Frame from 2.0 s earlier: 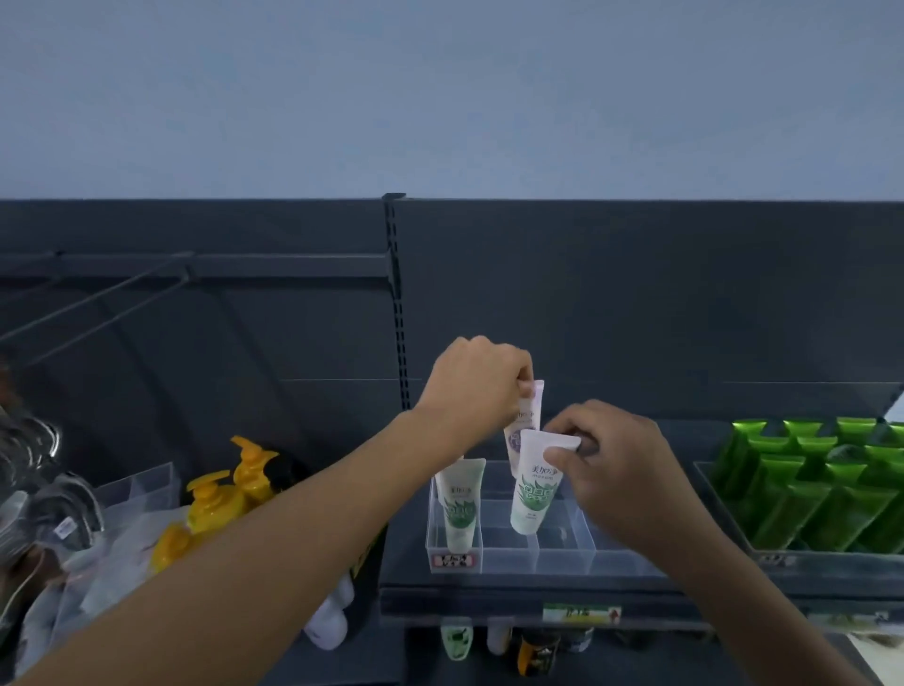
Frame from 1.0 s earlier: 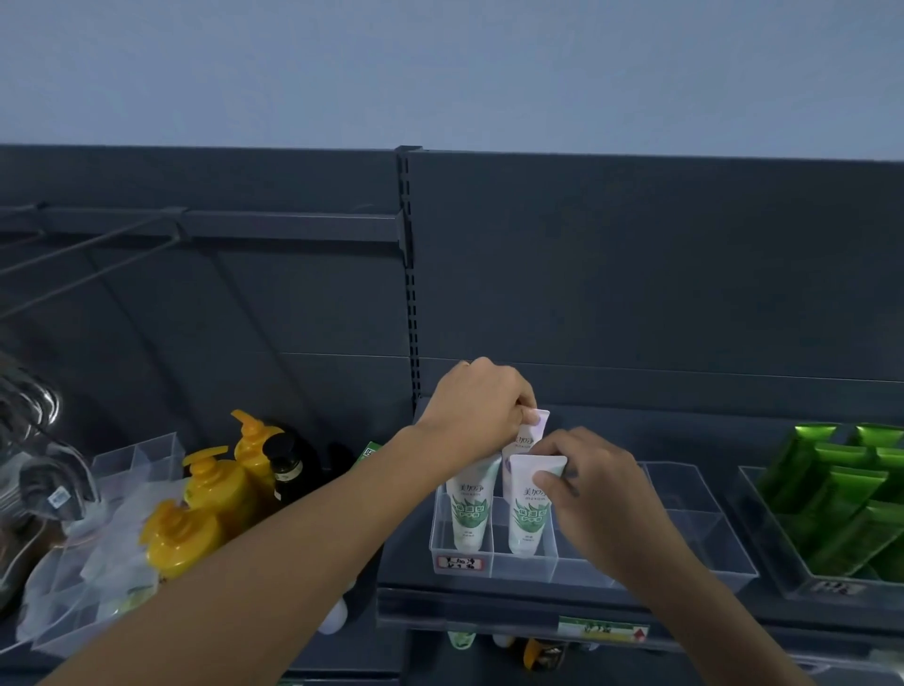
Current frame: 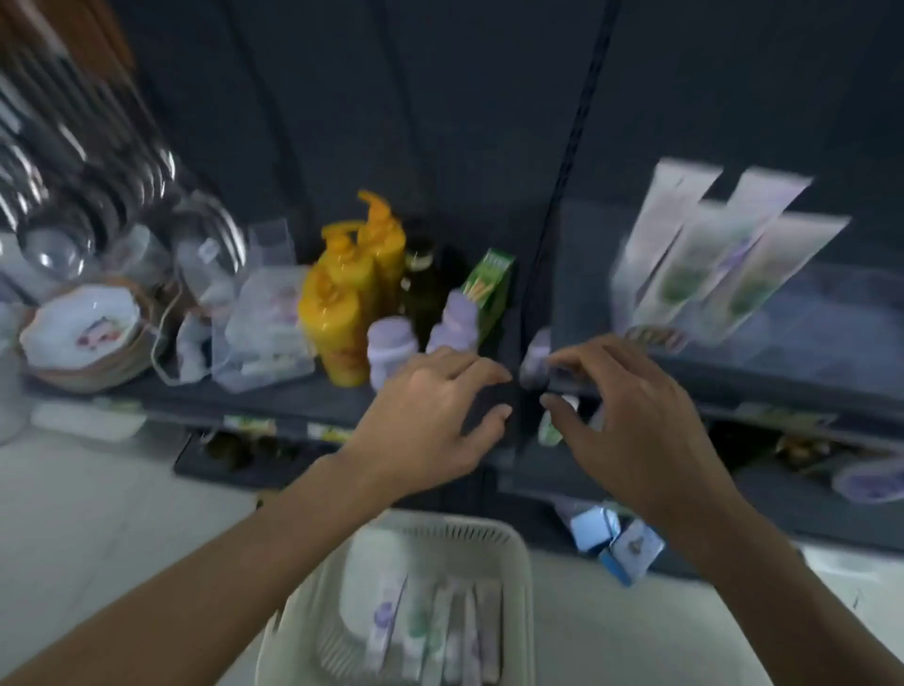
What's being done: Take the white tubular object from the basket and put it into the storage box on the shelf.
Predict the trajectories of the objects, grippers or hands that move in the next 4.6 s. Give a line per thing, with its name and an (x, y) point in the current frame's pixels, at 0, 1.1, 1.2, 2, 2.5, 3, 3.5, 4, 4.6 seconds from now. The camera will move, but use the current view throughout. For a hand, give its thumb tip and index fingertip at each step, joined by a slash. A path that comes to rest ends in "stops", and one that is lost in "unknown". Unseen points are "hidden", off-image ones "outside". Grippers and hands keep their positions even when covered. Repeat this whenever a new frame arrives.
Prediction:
white tube with purple label: (383, 621) (380, 637) (378, 635) (451, 545) outside outside outside outside outside
white tube with green label: (417, 627) (411, 637) (410, 637) (536, 525) outside outside (897, 264) (842, 281) (822, 302)
left hand: (504, 407)/(503, 376) (388, 583)/(383, 576) (380, 588)/(381, 582) (447, 478)/(465, 450) (897, 274)/outside outside (888, 148)/(871, 157) (889, 162)/(857, 166) (774, 167)/(768, 137)
right hand: (546, 403)/(553, 369) (404, 608)/(413, 586) (405, 611)/(412, 592) (558, 496)/(568, 487) outside outside outside (872, 246)/(885, 226) (805, 191)/(818, 160)

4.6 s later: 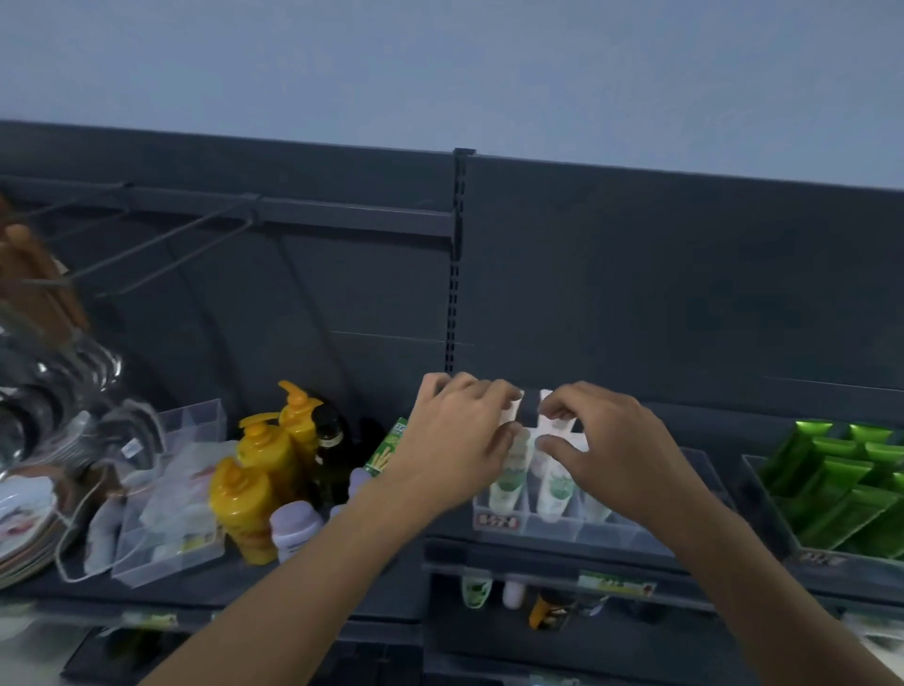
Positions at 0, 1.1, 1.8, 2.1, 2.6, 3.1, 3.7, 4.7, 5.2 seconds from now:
white tube with green label: hidden outside outside outside (434, 669) (736, 481) (678, 423) (660, 426) (660, 426)
white tube with purple label: hidden outside outside outside (513, 668) (770, 556) (690, 479) (666, 495) (666, 495)
left hand: (517, 419)/(517, 395) outside outside outside (447, 614)/(444, 608) (752, 419)/(731, 420) (698, 386)/(682, 391) (600, 411)/(604, 390) (359, 681)/(370, 667)
right hand: (534, 439)/(541, 416) outside outside outside outside/(517, 648) (801, 534)/(804, 518) (710, 454)/(713, 445) (640, 457)/(637, 426) (426, 666)/(427, 627)

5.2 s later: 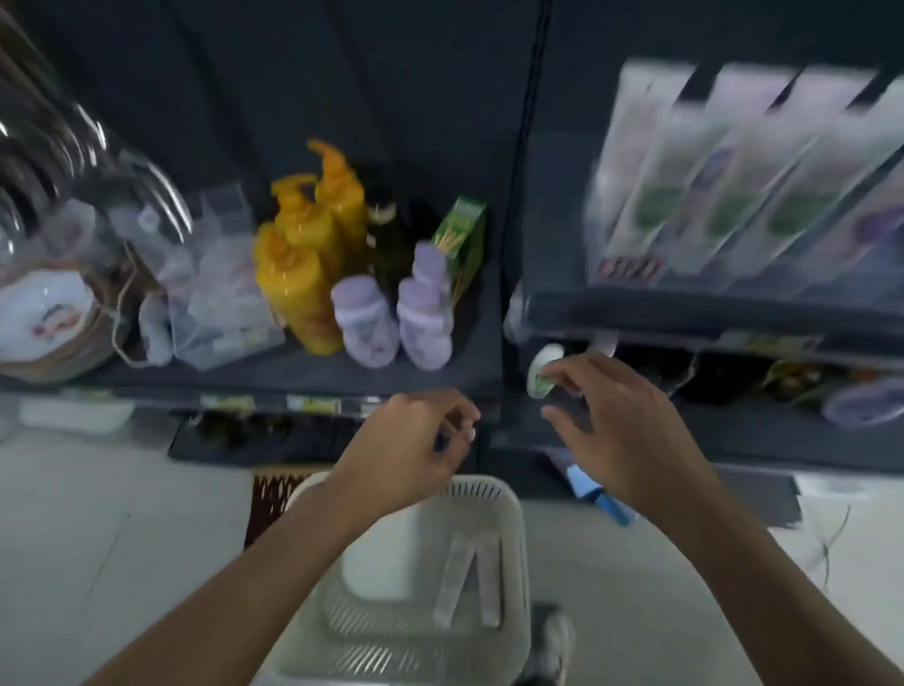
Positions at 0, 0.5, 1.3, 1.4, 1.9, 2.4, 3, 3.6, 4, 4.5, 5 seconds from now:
white tube with purple label: (453, 580) (451, 592) (432, 603) (427, 595) (447, 494) outside outside outside outside outside outside
white tube with small print: (489, 579) (482, 589) (479, 591) (471, 584) (505, 465) outside outside outside outside outside outside
left hand: (467, 432)/(475, 421) (458, 554)/(462, 523) (422, 552)/(412, 547) (421, 552)/(411, 538) (455, 459)/(448, 450) outside outside outside outside outside (838, 19)/(787, 25)
right hand: (546, 416)/(545, 379) (467, 550)/(463, 526) (470, 546)/(468, 533) (466, 551)/(465, 535) (515, 453)/(514, 440) outside outside outside outside outside outside

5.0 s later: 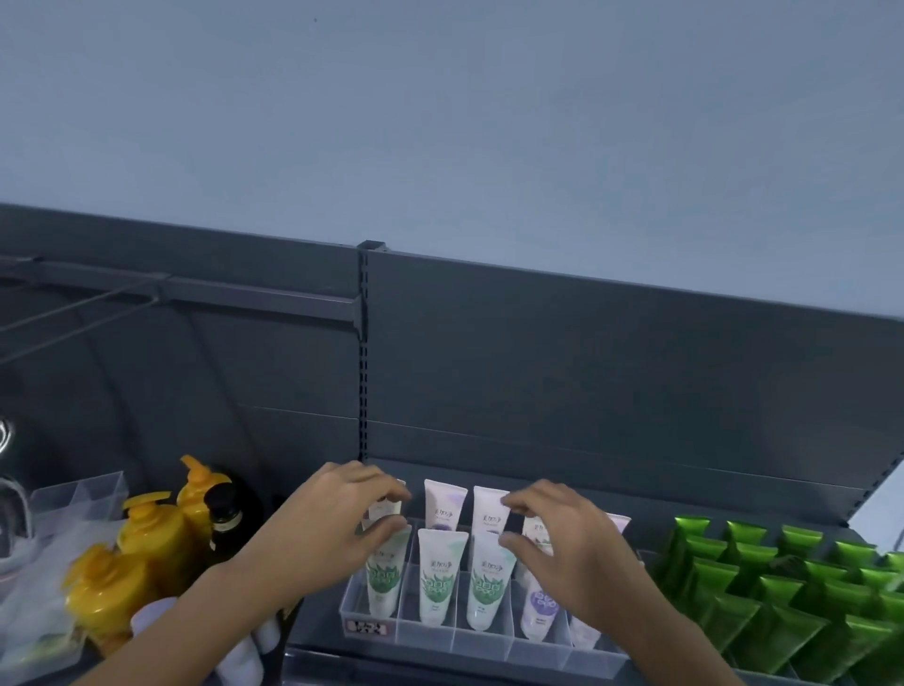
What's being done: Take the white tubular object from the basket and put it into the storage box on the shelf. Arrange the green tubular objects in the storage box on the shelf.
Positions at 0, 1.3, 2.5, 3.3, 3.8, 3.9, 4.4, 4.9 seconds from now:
left hand: (410, 515)/(415, 493) (387, 492)/(397, 481) (655, 522)/(664, 517) (723, 564)/(722, 555) (763, 606)/(757, 599) (773, 610)/(761, 598) (861, 531)/(861, 528) (849, 548)/(835, 548)
right hand: (497, 533)/(498, 501) (556, 491)/(548, 464) (823, 543)/(816, 531) (794, 581)/(772, 562) (808, 633)/(801, 623) (812, 630)/(801, 622) outside/(898, 537) (886, 562)/(877, 566)

